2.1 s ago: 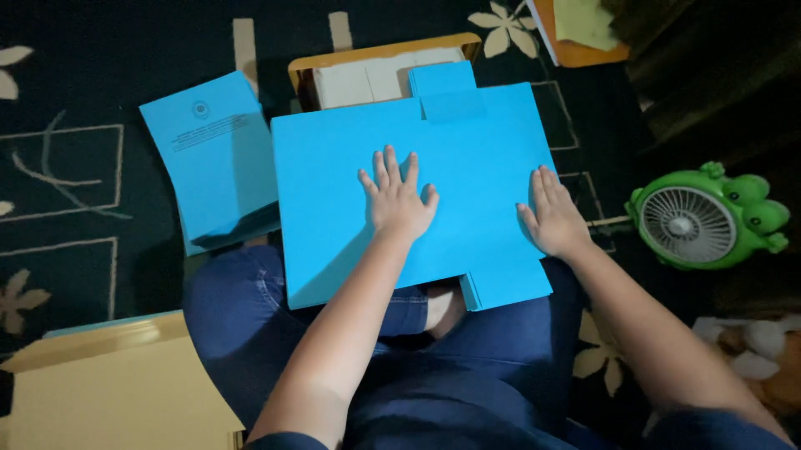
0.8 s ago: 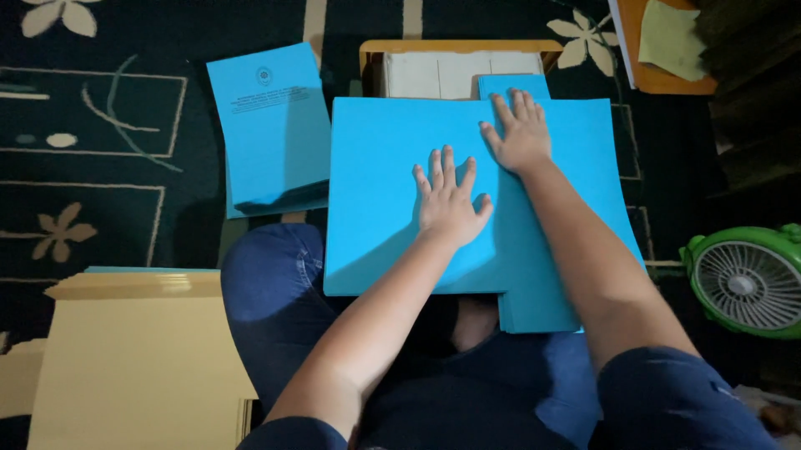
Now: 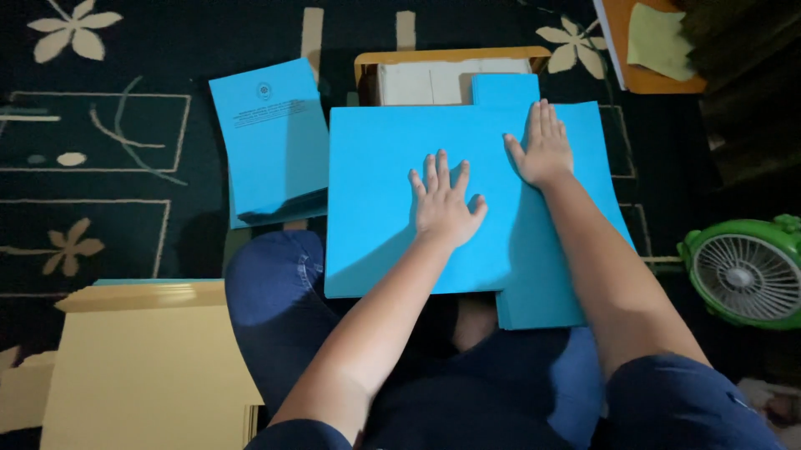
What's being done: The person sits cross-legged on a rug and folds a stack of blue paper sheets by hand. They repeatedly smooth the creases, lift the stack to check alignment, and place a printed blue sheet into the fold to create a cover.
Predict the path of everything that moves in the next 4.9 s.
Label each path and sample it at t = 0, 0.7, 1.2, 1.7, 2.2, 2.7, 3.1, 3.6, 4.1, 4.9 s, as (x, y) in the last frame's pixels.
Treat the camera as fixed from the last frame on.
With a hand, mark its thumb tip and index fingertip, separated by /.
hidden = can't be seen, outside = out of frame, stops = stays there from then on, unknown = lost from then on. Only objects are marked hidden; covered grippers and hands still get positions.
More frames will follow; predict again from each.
printed blue paper folder: (272, 138) (272, 138) (272, 138) (272, 138) (272, 138) (272, 138) (272, 138) (264, 131) (261, 131) (257, 127)
left hand: (481, 198)/(464, 166) (479, 193)/(462, 160) (483, 125)/(466, 94) (469, 333)/(496, 296) (446, 311)/(438, 314) (444, 349)/(440, 347) (262, 162)/(266, 164) (227, 193)/(229, 197) (227, 190)/(229, 194) (204, 167)/(209, 167)
right hand: (505, 135)/(533, 107) (531, 247)/(578, 215) (538, 243)/(582, 209) (536, 245)/(581, 209) (526, 252)/(572, 216) (527, 251)/(573, 215) (462, 239)/(483, 202) (292, 209)/(310, 178) (299, 205)/(311, 190) (296, 197)/(305, 182)

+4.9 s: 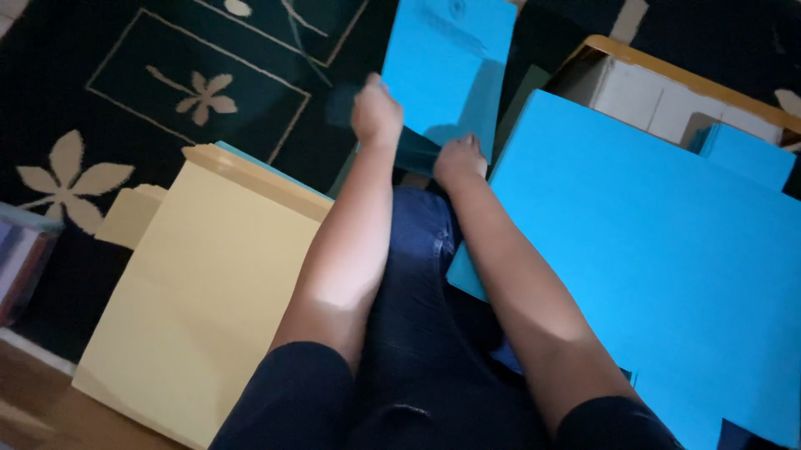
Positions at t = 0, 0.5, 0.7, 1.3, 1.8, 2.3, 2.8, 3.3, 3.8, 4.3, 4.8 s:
printed blue paper folder: (447, 69) (589, 87) (757, 194) (751, 312) (747, 306) (742, 300) (738, 298) (745, 302) (752, 304) (737, 276) (676, 282)
left hand: (381, 88)/(384, 90) (477, 157)/(472, 151) (618, 275)/(611, 277) (630, 335)/(651, 305) (628, 348)/(648, 297) (631, 351)/(650, 298) (629, 354)/(648, 298) (625, 352)/(646, 292) (626, 340)/(645, 294) (610, 314)/(640, 288) (662, 272)/(696, 230)
right hand: (446, 159)/(459, 147) (662, 206)/(685, 181) (742, 323)/(766, 303) (763, 410)/(796, 397) (760, 409)/(790, 396) (760, 411)/(787, 397) (756, 411)/(786, 397) (790, 431)/outside outside (702, 340)/(684, 308) (609, 330)/(635, 290)

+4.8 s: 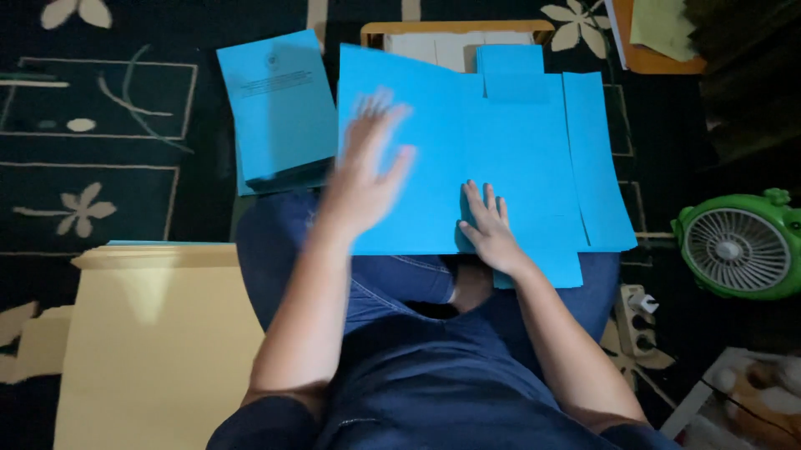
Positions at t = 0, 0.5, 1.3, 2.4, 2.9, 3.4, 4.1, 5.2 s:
left hand: (411, 148)/(410, 110) (446, 154)/(442, 127) (440, 156)/(437, 128) (432, 152)/(427, 127) (432, 156)/(430, 127) (434, 162)/(429, 127) (431, 158)/(430, 128) (437, 143)/(435, 125)
right hand: (460, 222)/(463, 185) (454, 216)/(461, 180) (454, 144)/(460, 115) (443, 112)/(452, 85) (443, 155)/(455, 124) (443, 167)/(456, 135) (445, 147)/(457, 119) (437, 105)/(452, 78)

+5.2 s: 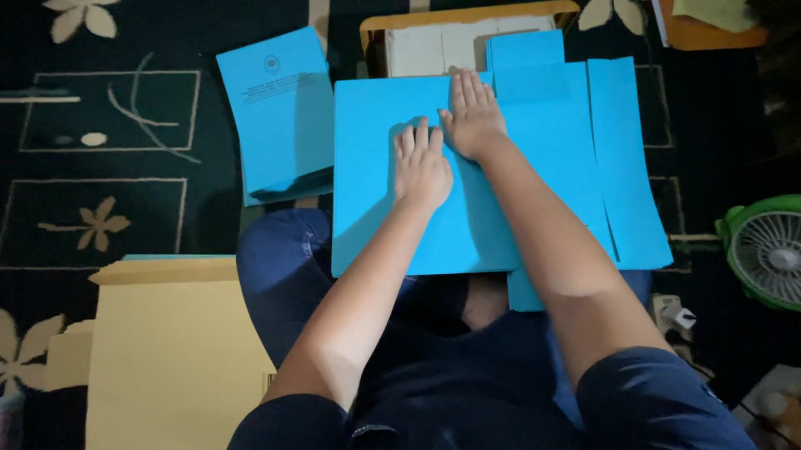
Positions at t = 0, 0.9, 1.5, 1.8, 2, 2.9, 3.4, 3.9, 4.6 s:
left hand: (440, 151)/(438, 131) (473, 173)/(469, 142) (472, 170)/(469, 139) (548, 262)/(558, 229) (550, 261)/(552, 217) (518, 201)/(521, 169) (519, 202)/(521, 168) (534, 139)/(529, 106) (555, 91)/(551, 60)
right hand: (441, 107)/(458, 75) (522, 244)/(529, 224) (541, 278)/(561, 289) (586, 248)/(591, 237) (582, 250)/(593, 218) (560, 244)/(597, 219) (519, 250)/(542, 214) (542, 234)/(570, 200) (544, 233)/(572, 199)

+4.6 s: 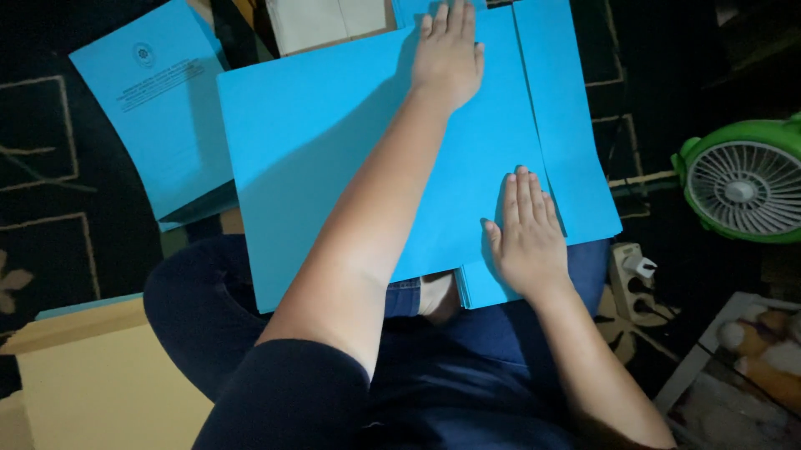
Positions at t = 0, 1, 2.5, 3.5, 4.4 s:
left hand: (480, 44)/(470, 5) (466, 92)/(469, 49) (486, 182)/(472, 135) (487, 184)/(476, 136) (486, 185)/(469, 135)
right hand: (486, 222)/(511, 178) (487, 224)/(513, 178) (530, 209)/(574, 175) (516, 119)/(530, 79) (533, 174)/(549, 131)

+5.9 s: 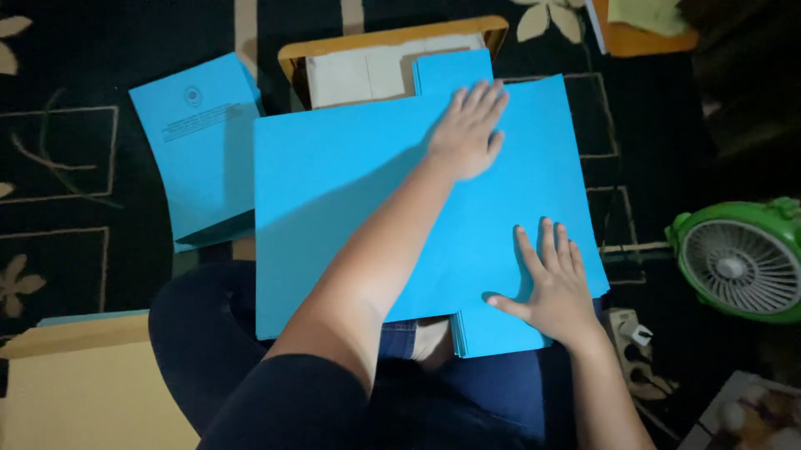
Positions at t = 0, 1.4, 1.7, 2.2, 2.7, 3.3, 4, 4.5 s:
stack of unfolded blue folders: hidden hidden (419, 209) (418, 217) (413, 212) (402, 205) (384, 232) (416, 208)
printed blue paper folder: (423, 206) (428, 207) (419, 206) (418, 215) (412, 209) (400, 202) (383, 230) (415, 205)
left hand: (500, 134)/(506, 94) (459, 249)/(470, 214) (284, 211)/(278, 189) (255, 206)/(262, 210) (254, 222)/(240, 204) (299, 319)/(329, 295) (322, 348)/(357, 337) (246, 193)/(241, 199)
right hand: (483, 302)/(518, 230) (485, 273)/(522, 233) (620, 238)/(629, 214) (625, 227)/(583, 229) (571, 212)/(591, 207) (334, 92)/(347, 92) (341, 157)/(348, 113) (609, 170)/(613, 160)

